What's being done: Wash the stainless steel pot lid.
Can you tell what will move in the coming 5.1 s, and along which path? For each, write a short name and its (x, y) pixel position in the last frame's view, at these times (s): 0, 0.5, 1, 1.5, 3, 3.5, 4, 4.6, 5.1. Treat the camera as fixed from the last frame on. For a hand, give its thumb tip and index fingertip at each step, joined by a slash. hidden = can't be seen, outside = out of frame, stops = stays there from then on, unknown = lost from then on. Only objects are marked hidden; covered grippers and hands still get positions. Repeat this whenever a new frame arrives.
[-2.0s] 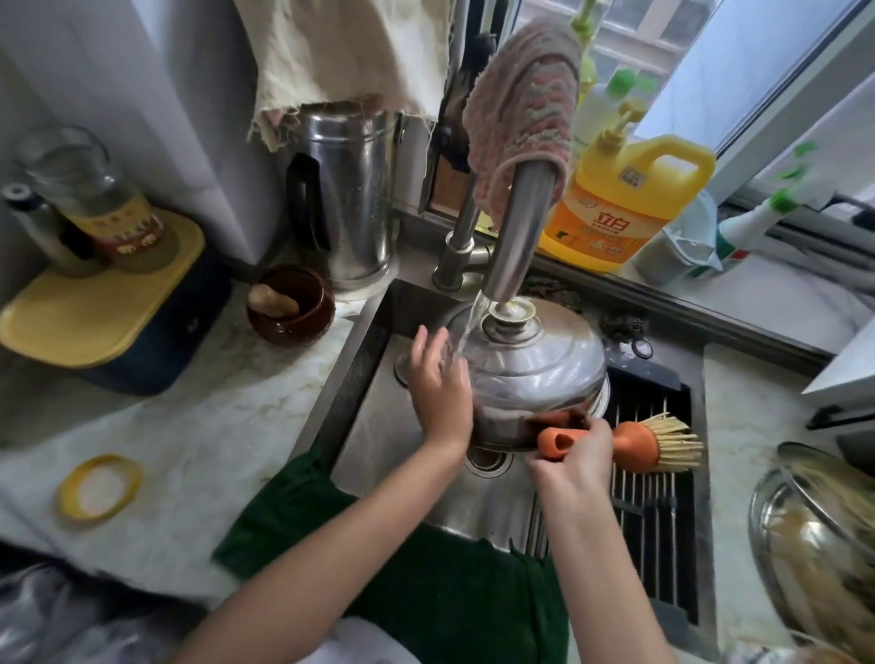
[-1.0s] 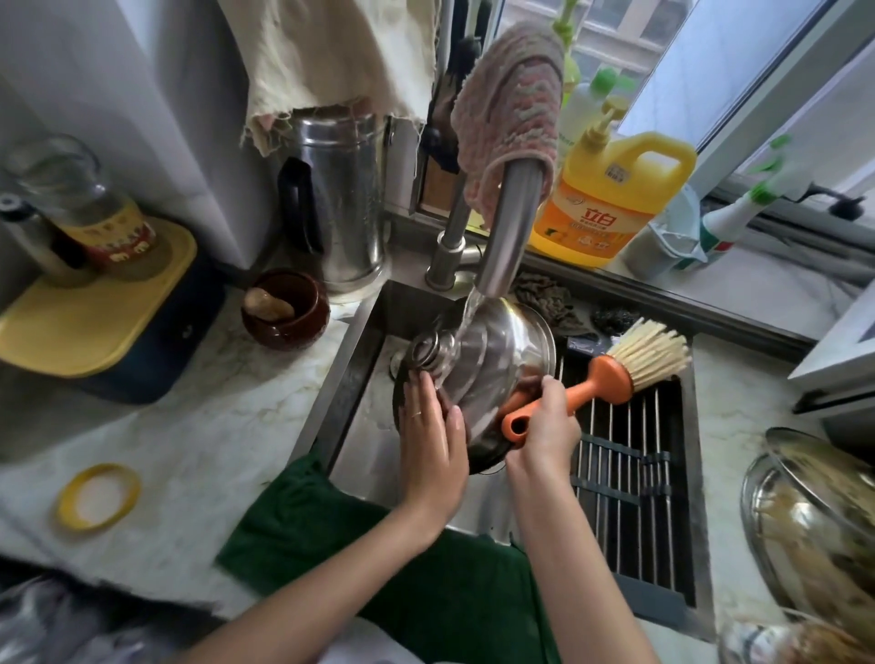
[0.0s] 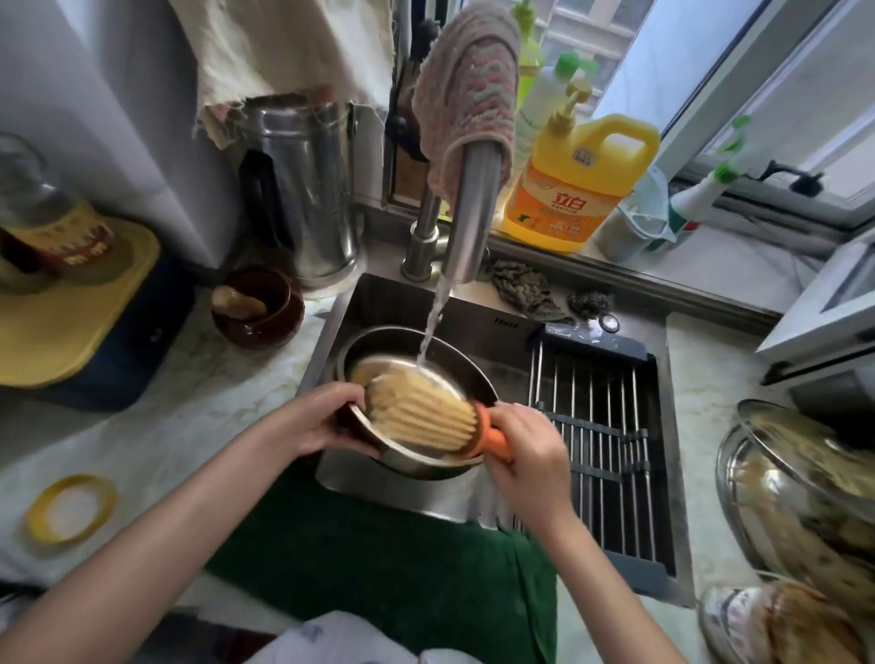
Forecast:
stainless steel pot lid: (416, 390) (399, 363) (407, 350) (421, 389) (429, 359) (442, 362) (444, 350) (462, 350) (576, 375)
orange-handled dish brush: (468, 427) (469, 383) (428, 425) (459, 327) (450, 375) (435, 357) (509, 362) (586, 378) (669, 317)
left hand: (372, 409)/(390, 411) (348, 378)/(336, 306) (362, 383)/(337, 292) (376, 391)/(372, 303) (361, 402)/(360, 334) (370, 399)/(361, 302) (379, 389)/(357, 293) (377, 405)/(361, 318) (435, 404)/(455, 407)
right hand: (479, 435)/(478, 417) (504, 400)/(478, 385) (464, 433)/(438, 424) (516, 363)/(482, 332) (481, 402)/(466, 379) (454, 387)/(447, 364) (542, 378)/(530, 357) (547, 402)/(562, 395) (621, 366)/(655, 352)

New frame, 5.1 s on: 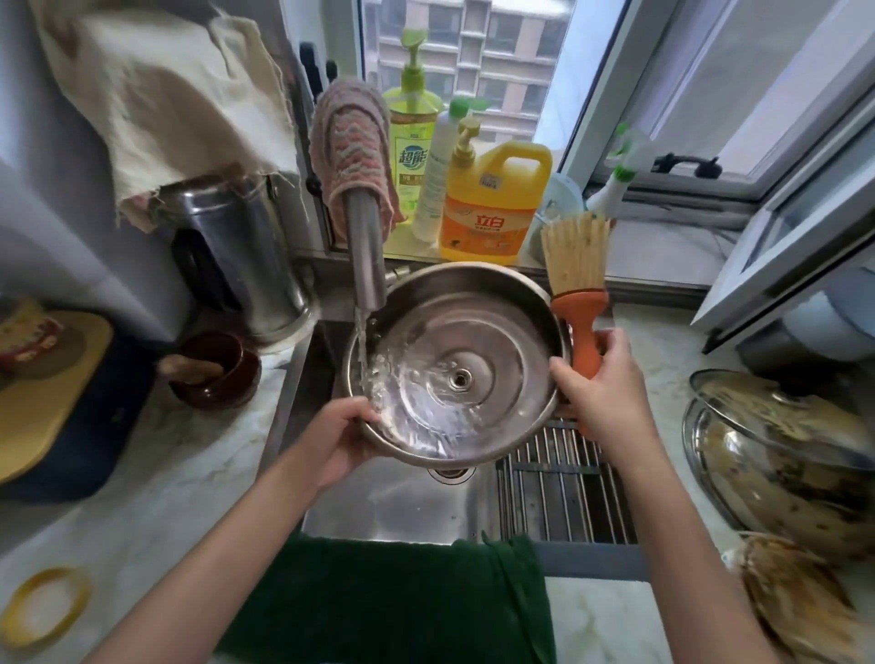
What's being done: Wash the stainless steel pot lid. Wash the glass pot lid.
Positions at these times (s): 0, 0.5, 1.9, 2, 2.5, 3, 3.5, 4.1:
stainless steel pot lid: (457, 367) (440, 369) (554, 351) (557, 352) (573, 350) (583, 340) stops
orange-handled dish brush: (580, 305) (560, 354) (782, 392) (791, 382) (768, 383) (772, 397) (660, 387) (426, 375)
glass pot lid: (785, 418) (785, 418) (785, 418) (785, 418) (797, 430) (819, 440) (665, 437) (411, 448)
left hand: (386, 424)/(403, 423) (367, 415)/(373, 359) (511, 349)/(493, 355) (523, 349)/(481, 350) (585, 405)/(549, 378) (632, 453)/(632, 447) (585, 449)/(565, 428) (374, 464)/(373, 433)
right hand: (548, 358)/(576, 339) (514, 395)/(532, 380) (812, 429)/(822, 407) (822, 411)/(824, 373) (808, 401)/(777, 384) (812, 419)/(782, 386) (667, 418)/(675, 391) (424, 407)/(440, 405)

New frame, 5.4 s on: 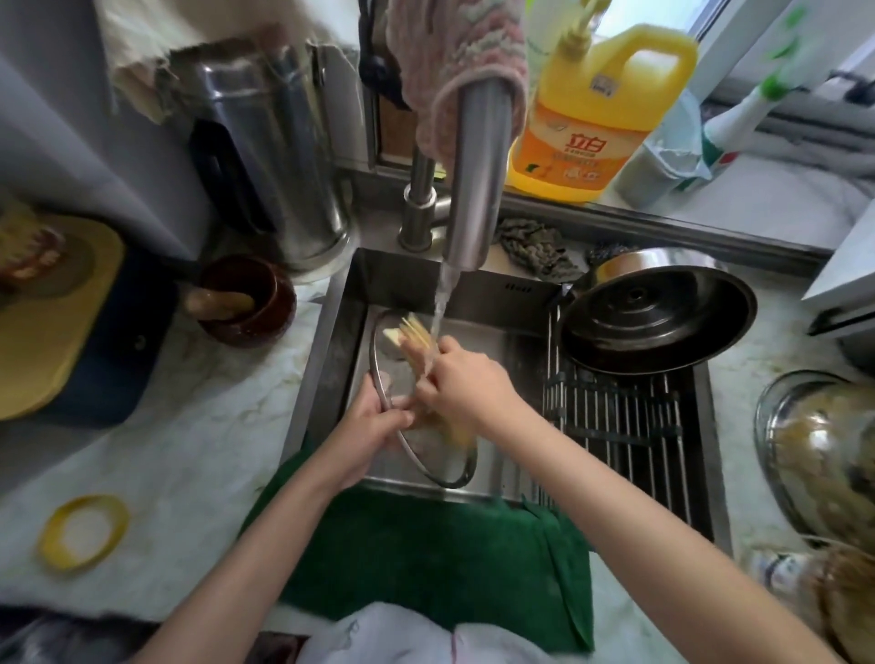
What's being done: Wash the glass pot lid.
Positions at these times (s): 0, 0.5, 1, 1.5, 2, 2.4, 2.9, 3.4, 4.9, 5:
orange-handled dish brush: (421, 345) (430, 416) (424, 413) (465, 421) (460, 412) (454, 416) (488, 440) (493, 448) (486, 411) (505, 403)
glass pot lid: (427, 418) (394, 393) (394, 401) (403, 405) (405, 413) (397, 416) (405, 412) (404, 416) (411, 404) (411, 404)
left hand: (415, 413)/(398, 366) (395, 415)/(390, 387) (370, 400)/(374, 400) (375, 401)/(377, 403) (374, 405)/(380, 398) (361, 413)/(367, 401) (364, 401)/(374, 398) (364, 406)/(373, 402) stops
right hand: (413, 372)/(401, 333) (432, 451)/(410, 415) (415, 441)/(404, 407) (462, 440)/(451, 412) (452, 423)/(443, 410) (454, 438)/(444, 404) (481, 457)/(472, 421) (489, 466)/(478, 428) (489, 433)/(468, 408) (501, 421)/(485, 402)

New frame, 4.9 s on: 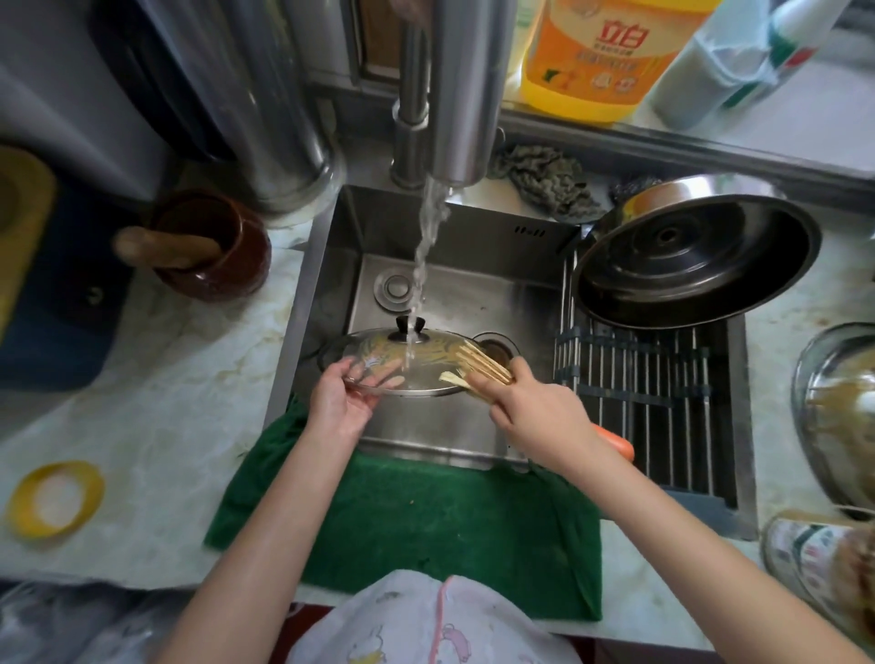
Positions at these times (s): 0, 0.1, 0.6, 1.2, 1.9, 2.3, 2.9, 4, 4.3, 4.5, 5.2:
orange-handled dish brush: (489, 370) (512, 360) (528, 338) (532, 340) (484, 354) (420, 368) (454, 334) (469, 321) (450, 331) (454, 331) (432, 332)
glass pot lid: (406, 361) (406, 362) (401, 334) (400, 350) (421, 368) (430, 376) (457, 370) (448, 350) (442, 366) stops
right hand: (493, 394)/(470, 366) (507, 380)/(489, 359) (523, 352)/(547, 292) (505, 349)/(537, 325) (476, 370)/(477, 359) (433, 380)/(420, 355) (438, 349)/(444, 349) (445, 342)/(449, 333) (435, 360)/(439, 348) (434, 358)/(437, 349) (431, 359)/(439, 335)

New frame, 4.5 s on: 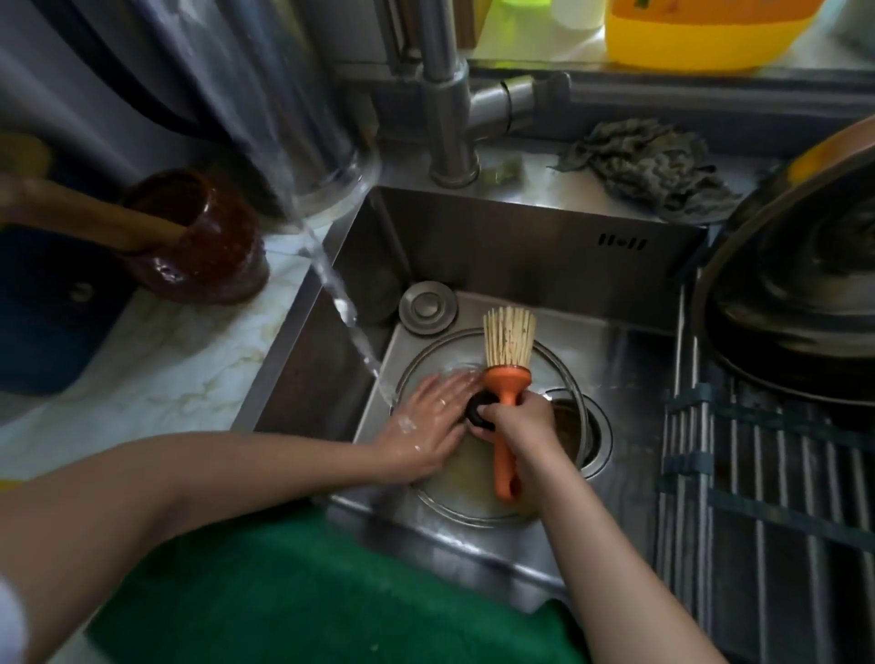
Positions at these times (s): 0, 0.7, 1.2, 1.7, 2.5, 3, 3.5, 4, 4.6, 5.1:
orange-handled dish brush: (507, 379) (476, 378) (448, 445) (455, 443) (525, 402) (535, 385) (530, 379) (532, 376) (493, 378) (549, 323)
glass pot lid: (489, 426) (493, 428) (483, 441) (480, 448) (531, 460) (530, 441) (513, 429) (509, 418) (509, 412) (480, 376)
left hand: (463, 422)/(479, 378) (426, 407)/(406, 365) (380, 404)/(374, 364) (403, 386)/(419, 393) (482, 383)/(471, 347) (510, 459)/(512, 406) (485, 391)/(494, 364) (461, 391)/(453, 353) (422, 474)/(440, 468) (424, 414)/(396, 398)
right hand: (477, 415)/(482, 402) (471, 415)/(485, 383) (467, 420)/(455, 413) (481, 437)/(471, 407) (508, 429)/(540, 415) (506, 402)/(533, 404) (504, 390)/(525, 394) (509, 386)/(514, 397) (494, 410)/(505, 379) (509, 361)/(522, 357)

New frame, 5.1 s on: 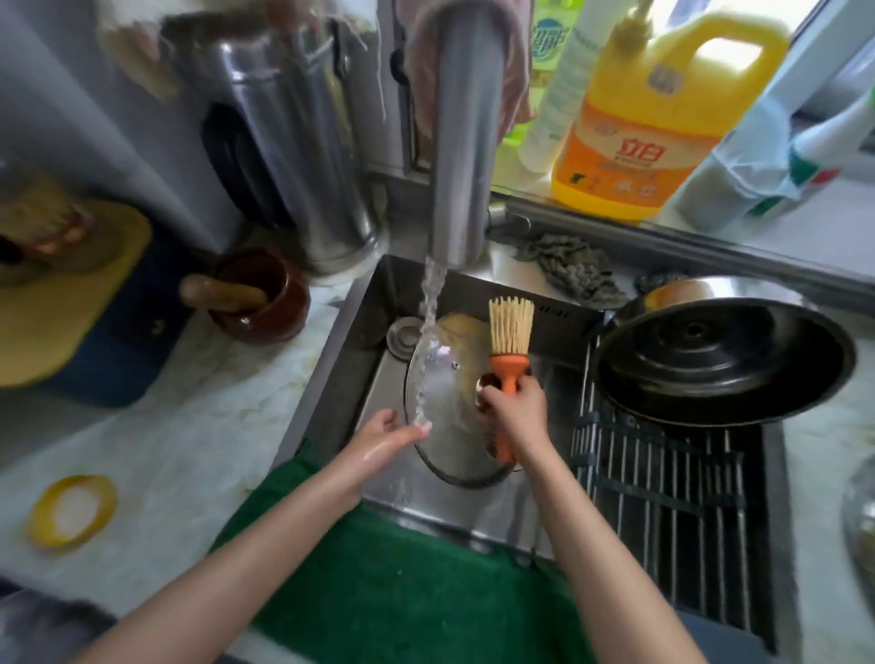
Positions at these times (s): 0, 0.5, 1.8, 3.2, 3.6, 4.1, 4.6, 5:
orange-handled dish brush: (509, 367) (575, 396) (505, 425) (476, 480) (478, 477) (508, 486) (485, 458) (429, 415)
glass pot lid: (462, 400) (458, 416) (419, 432) (424, 421) (425, 415) (403, 405) (391, 406) (401, 410)
left hand: (431, 427)/(402, 414) (439, 442)/(466, 419) (371, 484)/(365, 370) (373, 466)/(379, 371) (381, 455)/(381, 363) (373, 441)/(354, 362) (363, 449)/(343, 363) (369, 455)/(355, 367)
right hand: (482, 390)/(491, 388) (540, 399)/(512, 414) (523, 442)/(522, 379) (516, 479)/(457, 425) (513, 481)/(455, 434) (525, 488)/(499, 462) (501, 451)/(502, 447) (462, 437)/(422, 379)

